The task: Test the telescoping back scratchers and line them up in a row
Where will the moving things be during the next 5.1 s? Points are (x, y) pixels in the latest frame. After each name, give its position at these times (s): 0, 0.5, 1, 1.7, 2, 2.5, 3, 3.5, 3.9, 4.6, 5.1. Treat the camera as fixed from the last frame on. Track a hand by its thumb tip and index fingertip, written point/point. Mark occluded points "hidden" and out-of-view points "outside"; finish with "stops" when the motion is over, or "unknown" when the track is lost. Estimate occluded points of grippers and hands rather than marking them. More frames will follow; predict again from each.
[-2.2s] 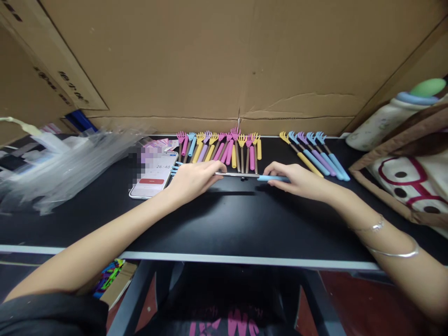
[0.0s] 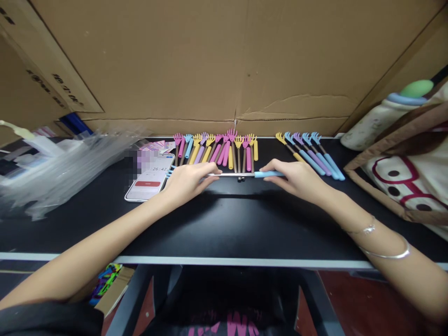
left hand: (218, 176)/(216, 176) (217, 174)/(213, 177) (218, 177)/(217, 177) (219, 177)/(216, 176) (217, 175)/(214, 175) (222, 181)/(220, 178) (219, 179)/(221, 178) (217, 174)/(222, 169) (212, 171)/(224, 167) (216, 177)/(224, 175) (219, 178)/(223, 174)
right hand: (264, 178)/(261, 175) (263, 183)/(264, 185) (261, 182)/(261, 180) (263, 177)/(261, 173) (261, 182)/(258, 178) (261, 188)/(258, 191) (261, 177)/(256, 173) (260, 176)/(254, 170) (259, 179)/(251, 173) (256, 187)/(253, 191) (260, 176)/(254, 172)

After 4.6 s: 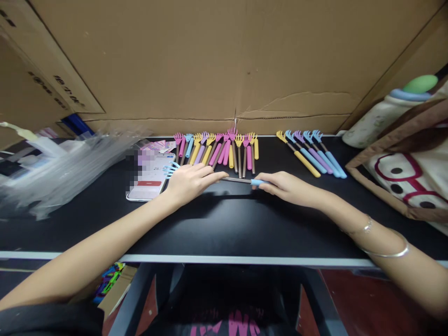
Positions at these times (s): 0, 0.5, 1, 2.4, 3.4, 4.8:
light blue telescoping back scratcher: (225, 178) (227, 176) (224, 174) (230, 166) (227, 171) (228, 170)
left hand: (217, 176)/(225, 173) (220, 177)/(223, 173) (216, 173)/(227, 169) (212, 166)/(218, 161) (217, 172)/(220, 166) (215, 171)/(203, 170)
right hand: (257, 185)/(254, 189) (261, 174)/(255, 171) (257, 179)/(249, 176) (267, 170)/(267, 168) (264, 170)/(265, 183) (267, 167)/(275, 180)

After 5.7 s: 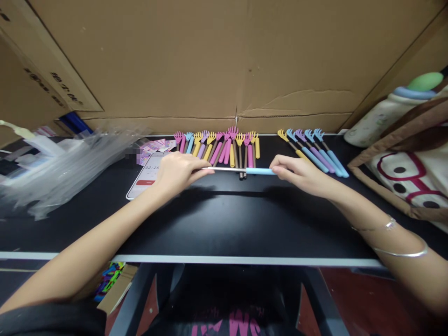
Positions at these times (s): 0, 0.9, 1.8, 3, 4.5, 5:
light blue telescoping back scratcher: (229, 169) (228, 168) (227, 171) (227, 174) (227, 179) (227, 182)
left hand: (215, 170)/(206, 169) (214, 169)/(206, 169) (216, 171)/(208, 169) (216, 175)/(207, 175) (220, 179)/(206, 177) (218, 181)/(205, 184)
right hand: (270, 168)/(276, 175) (267, 169)/(267, 173) (263, 170)/(267, 183) (259, 179)/(264, 180) (258, 178)/(271, 194) (258, 183)/(265, 195)

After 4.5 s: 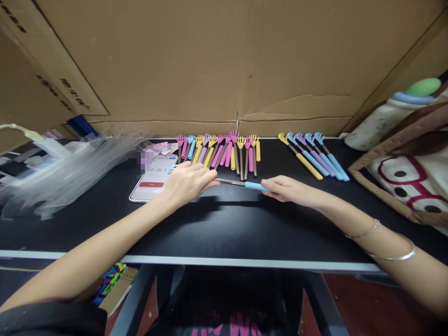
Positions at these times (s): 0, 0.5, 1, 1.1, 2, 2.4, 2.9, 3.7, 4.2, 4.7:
light blue telescoping back scratcher: (228, 181) (228, 184) (227, 187) (227, 187) (232, 171) (231, 172) (230, 175) (229, 182) stops
left hand: (222, 181)/(208, 179) (219, 183)/(206, 186) (221, 187)/(210, 193) (222, 187)/(210, 194) (210, 174)/(204, 173) (211, 173)/(206, 173) (214, 175)/(205, 175) (219, 180)/(207, 179) (220, 180)/(209, 179) (220, 182)/(211, 181)
right hand: (259, 181)/(271, 196) (258, 186)/(266, 197) (256, 191)/(262, 188) (256, 191)/(261, 187) (269, 173)/(272, 172) (267, 174)/(268, 175) (265, 176)/(267, 183) (263, 180)/(268, 195) (258, 180)/(266, 193) (257, 184)/(260, 190)

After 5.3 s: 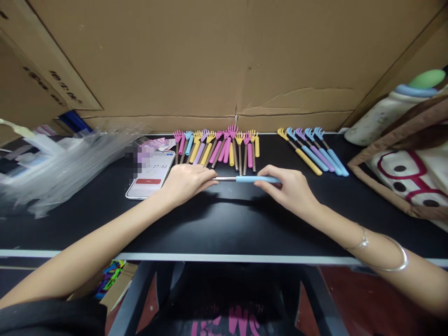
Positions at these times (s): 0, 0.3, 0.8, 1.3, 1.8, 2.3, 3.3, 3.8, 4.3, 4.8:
light blue telescoping back scratcher: (226, 178) (227, 178) (227, 176) (226, 174) (226, 175) (227, 176) (235, 172) (245, 170) (243, 180) (242, 185)
left hand: (218, 180)/(210, 179) (219, 180)/(211, 180) (218, 178)/(215, 174) (217, 174)/(212, 171) (218, 175)/(216, 171) (219, 176)/(217, 172) (214, 174)/(217, 170) (210, 174)/(211, 165) (212, 184)/(212, 176) (212, 190)/(212, 180)
right hand: (255, 181)/(259, 183) (256, 180)/(260, 180) (257, 178)/(261, 177) (261, 176)/(263, 181) (260, 174)/(262, 185) (259, 174)/(263, 187) (263, 174)/(262, 170) (274, 173)/(272, 168) (268, 184)/(269, 182) (266, 187)/(267, 186)

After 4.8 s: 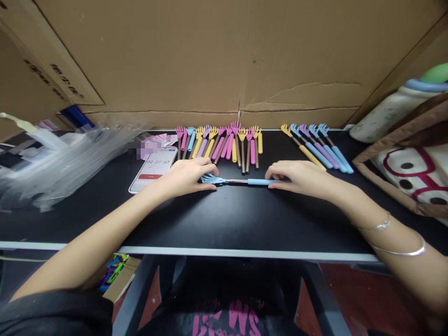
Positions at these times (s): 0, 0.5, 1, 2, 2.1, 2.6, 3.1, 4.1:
left hand: (215, 186)/(215, 176) (215, 186)/(214, 177) (213, 186)/(213, 176) (210, 186)/(207, 175) stops
right hand: (269, 184)/(270, 182) (270, 183)/(270, 182) (274, 183)/(272, 181) (280, 184)/(283, 182) stops

